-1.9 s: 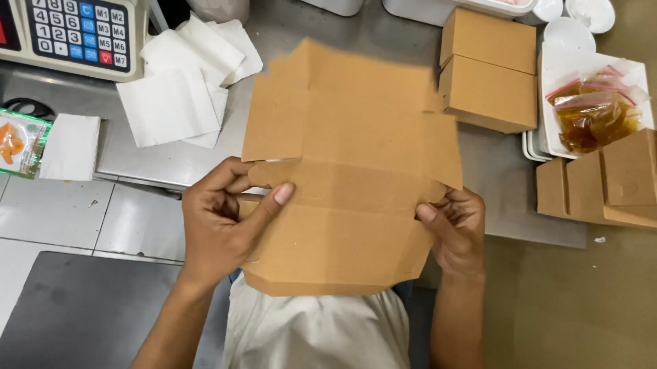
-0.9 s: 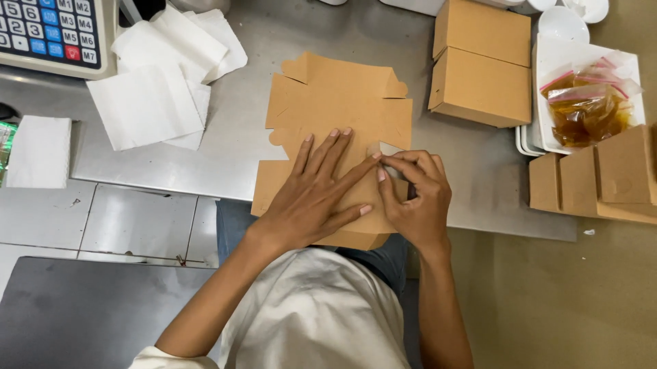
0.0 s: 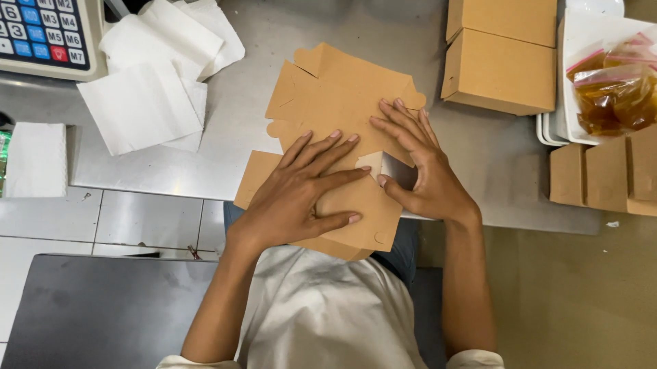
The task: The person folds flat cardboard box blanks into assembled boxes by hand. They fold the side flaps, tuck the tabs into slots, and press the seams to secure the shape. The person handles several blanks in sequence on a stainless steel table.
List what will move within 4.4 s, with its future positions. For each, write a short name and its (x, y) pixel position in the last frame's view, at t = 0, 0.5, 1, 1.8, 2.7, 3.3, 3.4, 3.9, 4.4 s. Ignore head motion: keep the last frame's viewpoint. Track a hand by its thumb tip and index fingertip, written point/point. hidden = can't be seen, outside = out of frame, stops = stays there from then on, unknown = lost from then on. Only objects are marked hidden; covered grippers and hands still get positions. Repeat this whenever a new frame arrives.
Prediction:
right hand: (377, 173)/(370, 121) (374, 164)/(373, 114) (379, 149)/(374, 112) (375, 173)/(371, 118) (376, 156)/(373, 115) (380, 145)/(376, 112) (382, 146)/(376, 114) (374, 174)/(374, 116) (372, 166)/(374, 113)

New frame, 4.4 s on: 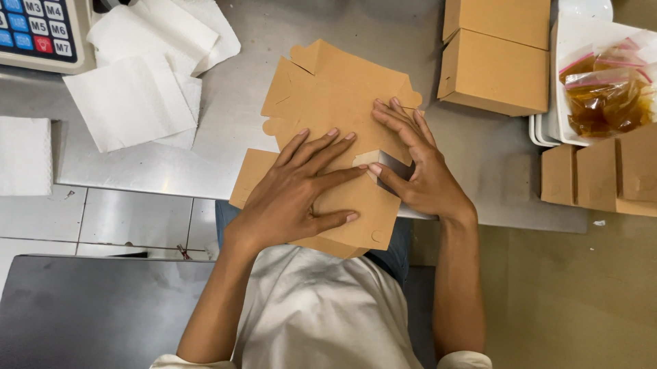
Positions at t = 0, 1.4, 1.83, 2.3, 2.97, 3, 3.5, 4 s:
brown cardboard box blank: (331, 148) (331, 157) (329, 157) (331, 152) (331, 153) (331, 153) (335, 158) (347, 171)
left hand: (359, 216)/(369, 167) (296, 173)/(270, 142) (304, 163)/(265, 123) (302, 163)/(267, 121) (303, 163)/(268, 122) (303, 163)/(268, 122) (305, 176)/(282, 135) (332, 221)/(320, 183)
right hand: (370, 166)/(373, 113) (377, 174)/(371, 116) (375, 179)/(370, 118) (370, 171)/(370, 116) (372, 151)/(370, 110) (372, 151)/(371, 110) (369, 167)/(370, 115) (357, 162)/(364, 125)

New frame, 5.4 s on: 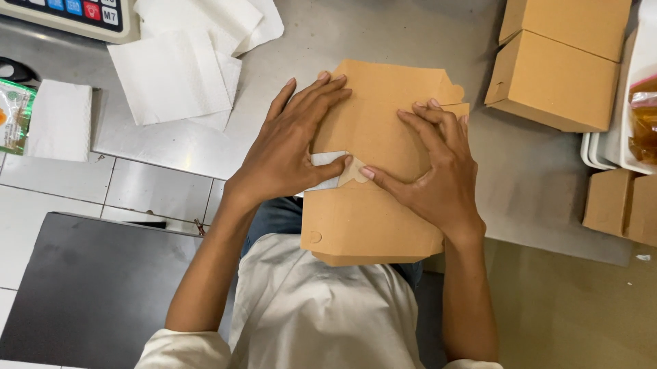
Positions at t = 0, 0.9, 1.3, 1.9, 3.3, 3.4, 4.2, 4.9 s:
left hand: (347, 158)/(350, 94) (352, 154)/(352, 96) (353, 156)/(354, 99) (346, 184)/(358, 106) (341, 182)/(351, 101) (340, 185)/(353, 101) (345, 173)/(352, 98) (350, 151)/(352, 99)
right hand: (364, 169)/(399, 114) (419, 176)/(424, 127) (422, 164)/(429, 127) (426, 154)/(429, 128) stops

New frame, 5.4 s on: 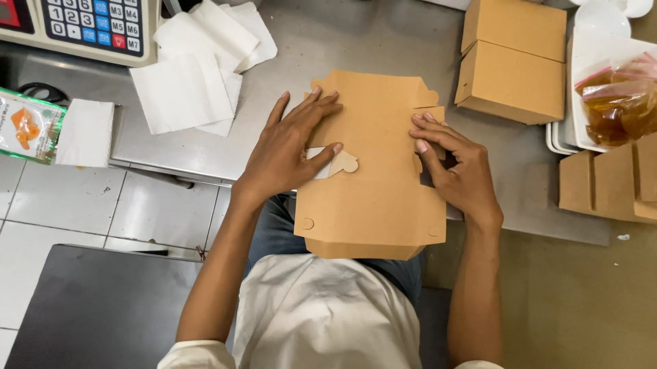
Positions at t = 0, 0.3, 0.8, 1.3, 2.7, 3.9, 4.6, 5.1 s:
brown cardboard box blank: (374, 164) (371, 163) (372, 148) (419, 202) (362, 157) (364, 132) (365, 132) (369, 133)
left hand: (336, 150)/(342, 110) (349, 168)/(321, 145) (323, 143)/(320, 136) (295, 170)/(330, 191) (393, 211)/(385, 172) (385, 197)/(383, 156) (391, 196)/(385, 154) (393, 195)/(387, 154)
right hand: (418, 142)/(409, 134) (409, 165)/(425, 143) (443, 143)/(443, 138) (480, 152)/(518, 103) (400, 178)/(405, 155) (397, 185)/(418, 117) (406, 156)/(425, 110) (399, 198)/(420, 116)

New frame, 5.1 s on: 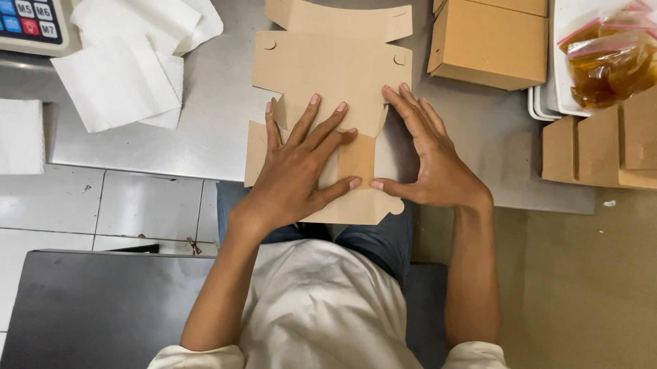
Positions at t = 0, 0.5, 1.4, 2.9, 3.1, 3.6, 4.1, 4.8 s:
right hand: (368, 183)/(385, 90) (367, 178)/(382, 92) (373, 140)/(388, 82) (366, 160)/(387, 87) (371, 147)/(388, 86) (372, 135)/(390, 82) (366, 181)/(379, 92) (361, 175)/(376, 91)

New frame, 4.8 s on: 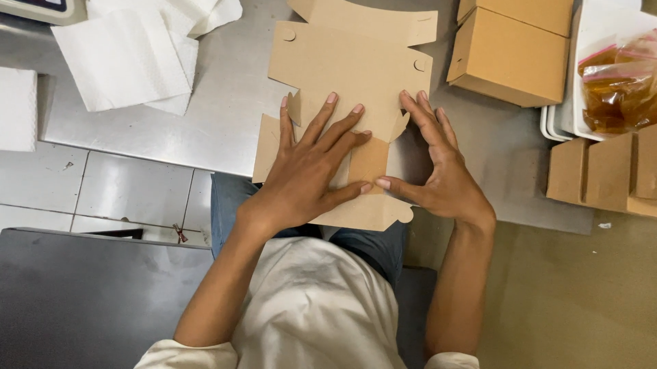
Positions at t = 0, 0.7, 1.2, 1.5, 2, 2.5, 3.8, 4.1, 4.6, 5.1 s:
right hand: (376, 181)/(399, 97) (385, 150)/(405, 95) (391, 141)/(404, 95) (382, 187)/(405, 98) (375, 180)/(401, 97) (382, 153)/(405, 93) (381, 158)/(403, 96) (375, 191)/(402, 97) (377, 182)/(403, 96) (384, 149)/(410, 89)

